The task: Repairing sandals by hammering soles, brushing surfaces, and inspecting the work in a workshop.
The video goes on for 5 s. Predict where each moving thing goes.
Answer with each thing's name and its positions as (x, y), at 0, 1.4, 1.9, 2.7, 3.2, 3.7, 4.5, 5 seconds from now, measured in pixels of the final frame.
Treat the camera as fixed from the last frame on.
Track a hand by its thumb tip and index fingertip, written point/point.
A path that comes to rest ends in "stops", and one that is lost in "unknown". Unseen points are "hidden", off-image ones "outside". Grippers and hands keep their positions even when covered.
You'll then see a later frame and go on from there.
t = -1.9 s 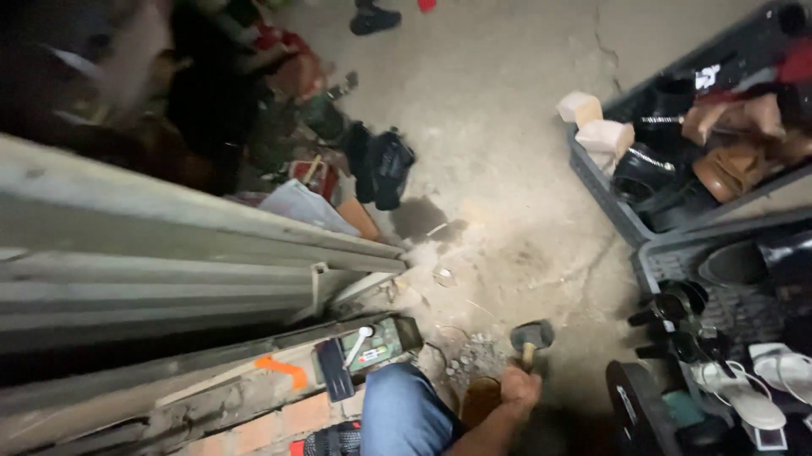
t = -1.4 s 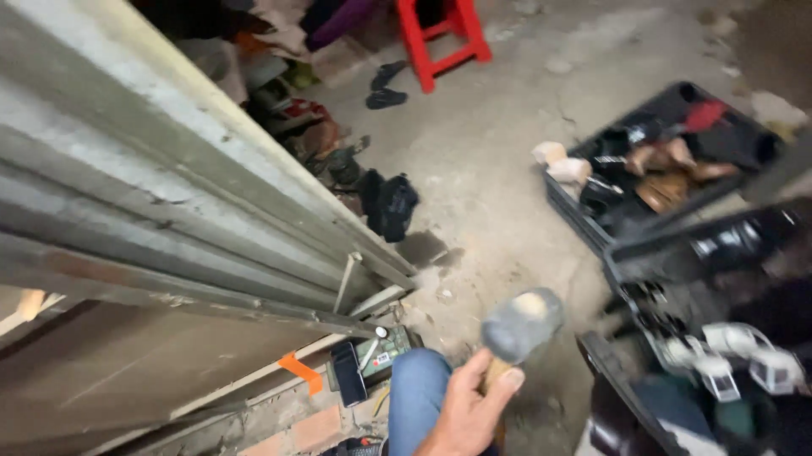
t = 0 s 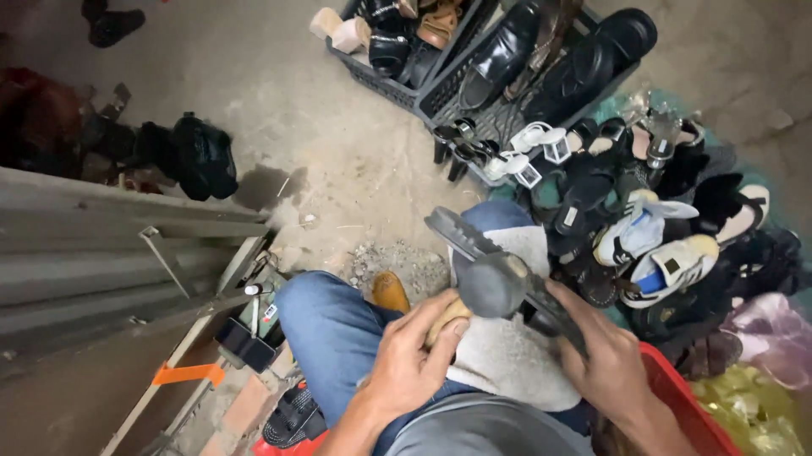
rubber mallet with wooden handle: (485, 291) (450, 235) (453, 213) (450, 227) (453, 253) (484, 298) (489, 294) (431, 270)
dark brown slide sandal: (523, 286) (567, 296) (573, 277) (554, 256) (528, 249) (534, 231) (533, 267) (550, 289)
left hand: (457, 329)/(453, 297) (425, 263)/(436, 251) (430, 237)/(450, 235) (437, 259)/(437, 245) (438, 283)/(451, 295) (458, 332)/(460, 341) (469, 325)/(464, 344) (440, 297)/(441, 309)
right hand: (565, 338)/(555, 289) (629, 346)/(623, 305) (628, 319)/(626, 291) (589, 309)/(555, 301) (568, 295)/(542, 283) (563, 280)/(547, 272) (559, 328)/(571, 311) (622, 321)/(604, 285)

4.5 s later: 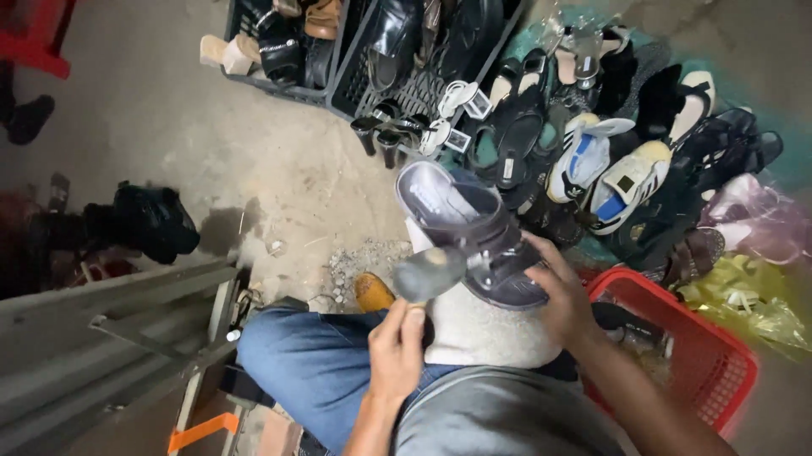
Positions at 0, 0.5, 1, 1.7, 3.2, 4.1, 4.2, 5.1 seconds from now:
rubber mallet with wooden handle: (428, 279) (360, 274) (405, 240) (386, 242) (379, 228) (396, 232) (376, 229) (413, 257)
dark brown slide sandal: (475, 236) (492, 253) (492, 256) (484, 235) (497, 240) (483, 240) (488, 230) (485, 239)
left hand: (413, 316)/(416, 335) (374, 299)/(382, 309) (394, 274)/(388, 247) (384, 281)/(389, 263) (377, 266)/(387, 254) (395, 264)/(396, 257) (384, 259)/(384, 262) (415, 275)/(416, 261)
right hand: (514, 288)/(520, 268) (566, 266)/(544, 234) (566, 268)/(549, 243) (529, 316)/(511, 279) (529, 255)/(546, 238) (477, 240)/(479, 193) (480, 238)/(483, 190) (478, 243)/(488, 199)

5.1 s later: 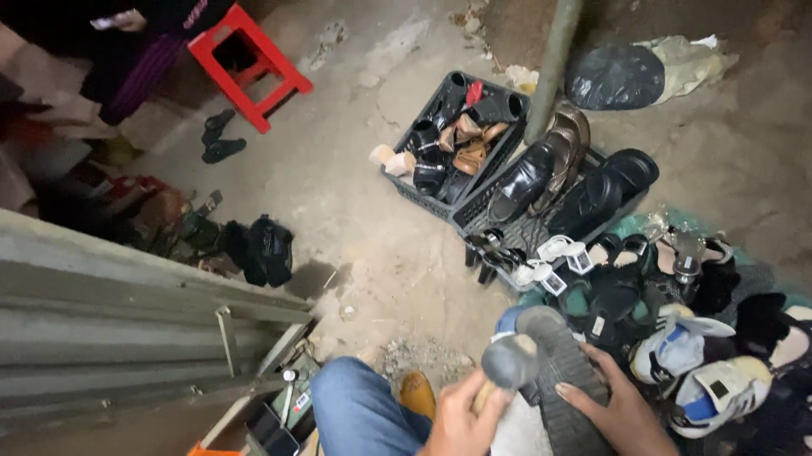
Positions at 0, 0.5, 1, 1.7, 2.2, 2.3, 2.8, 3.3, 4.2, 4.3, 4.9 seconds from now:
rubber mallet with wooden handle: (506, 366) (509, 362) (524, 371) (453, 357) (491, 335) (506, 339) (543, 324) (522, 343) (514, 337) (495, 330) (526, 351)
dark brown slide sandal: (565, 380) (564, 384) (567, 382) (504, 355) (539, 341) (554, 344) (586, 345) (576, 359) (563, 316) (564, 320) (580, 324)
left hand: (505, 382)/(505, 371) (504, 385)/(502, 382) (505, 396)/(512, 368) (448, 373)/(448, 367) (483, 353)/(471, 365) (502, 350)/(504, 347) (532, 341)/(534, 321) (518, 359)/(523, 347) (503, 361)/(496, 374) (488, 357)/(491, 368) (510, 364)/(519, 349)
right hand: (560, 380)/(575, 345) (561, 381)/(574, 346) (564, 375)/(578, 343) (494, 341)/(520, 315) (534, 338)/(561, 312) (546, 340)/(574, 320) (583, 347)/(609, 327) (573, 343)/(596, 322) (561, 311)/(599, 284) (565, 316)/(600, 292) (578, 310)/(611, 297)

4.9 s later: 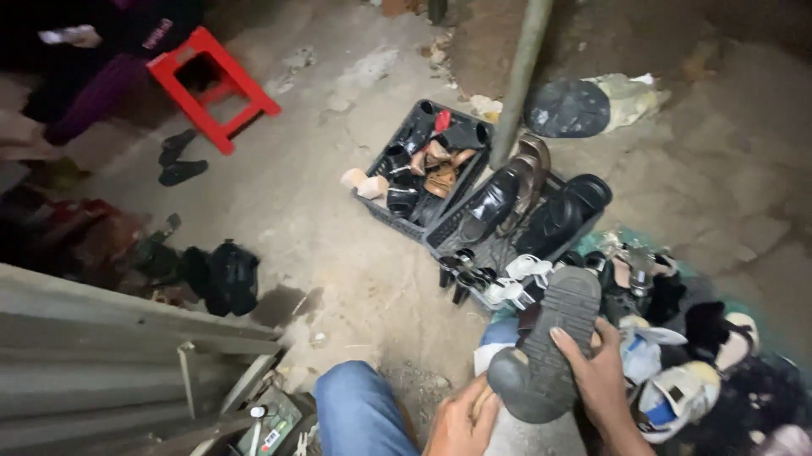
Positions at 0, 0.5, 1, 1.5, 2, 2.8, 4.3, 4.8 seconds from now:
rubber mallet with wooden handle: (507, 375) (495, 372) (508, 387) (511, 384) (471, 375) (502, 382) (486, 340) (478, 355)
dark brown slide sandal: (556, 345) (563, 346) (572, 355) (577, 356) (575, 366) (580, 391) (547, 365) (546, 384)
left hand: (493, 390)/(501, 373) (485, 389)/(486, 373) (495, 406)/(491, 380) (498, 401)/(492, 375) (466, 395)/(473, 396) (491, 396)/(497, 373) (478, 362)/(484, 345) (470, 375)/(474, 379)
right hand: (554, 331)/(582, 316) (570, 330)/(600, 315) (583, 340)/(604, 334) (561, 422)/(534, 348) (547, 421)/(534, 342) (549, 427)/(554, 350) (535, 356)/(559, 340) (537, 358)/(553, 349)

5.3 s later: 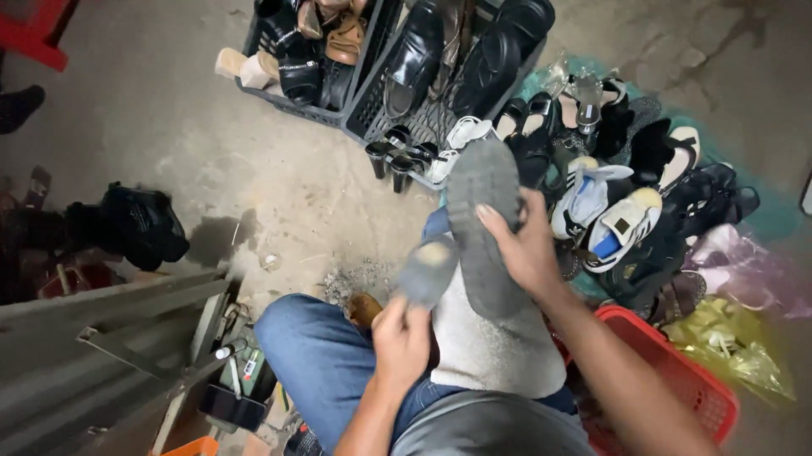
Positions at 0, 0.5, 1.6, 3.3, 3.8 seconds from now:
rubber mallet with wooden handle: (428, 275) (430, 287) (442, 298) (392, 247) (403, 249)
dark brown slide sandal: (486, 228) (484, 223) (498, 223) (525, 198) (467, 283)
left hand: (415, 302)/(419, 320) (429, 311)/(434, 323) (439, 328)/(443, 315) (384, 259)/(377, 251) (406, 251)/(412, 237)
right hand: (483, 214)/(506, 197) (482, 197)/(507, 183) (499, 203)/(526, 185) (515, 197)/(553, 165) (497, 336)/(503, 300)

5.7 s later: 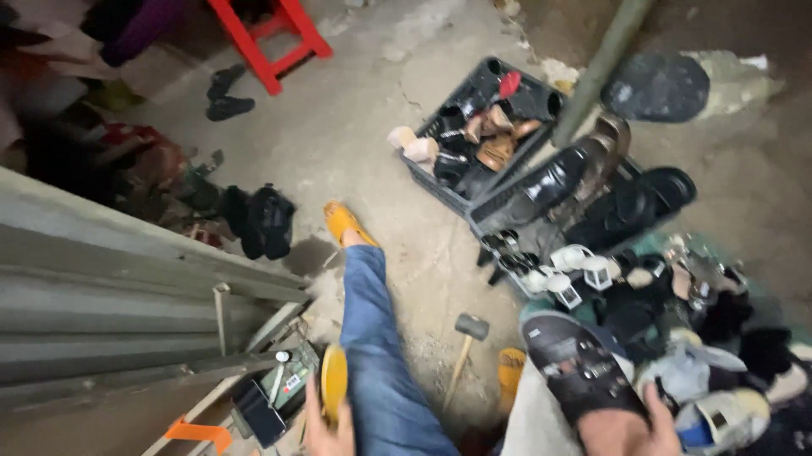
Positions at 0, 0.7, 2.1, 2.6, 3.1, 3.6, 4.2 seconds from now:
dark brown slide sandal: hidden (581, 357) (545, 411) (613, 448) (581, 403) (596, 384) (598, 377)
yellow oval shoe brush: (334, 384) (591, 399) outside (567, 401) (518, 336) (545, 357) (549, 369)
left hand: (341, 397)/(309, 372) (545, 404)/(544, 407) outside (542, 432)/(549, 393) (503, 366)/(502, 335) (537, 392)/(538, 356) (543, 397)/(534, 342)

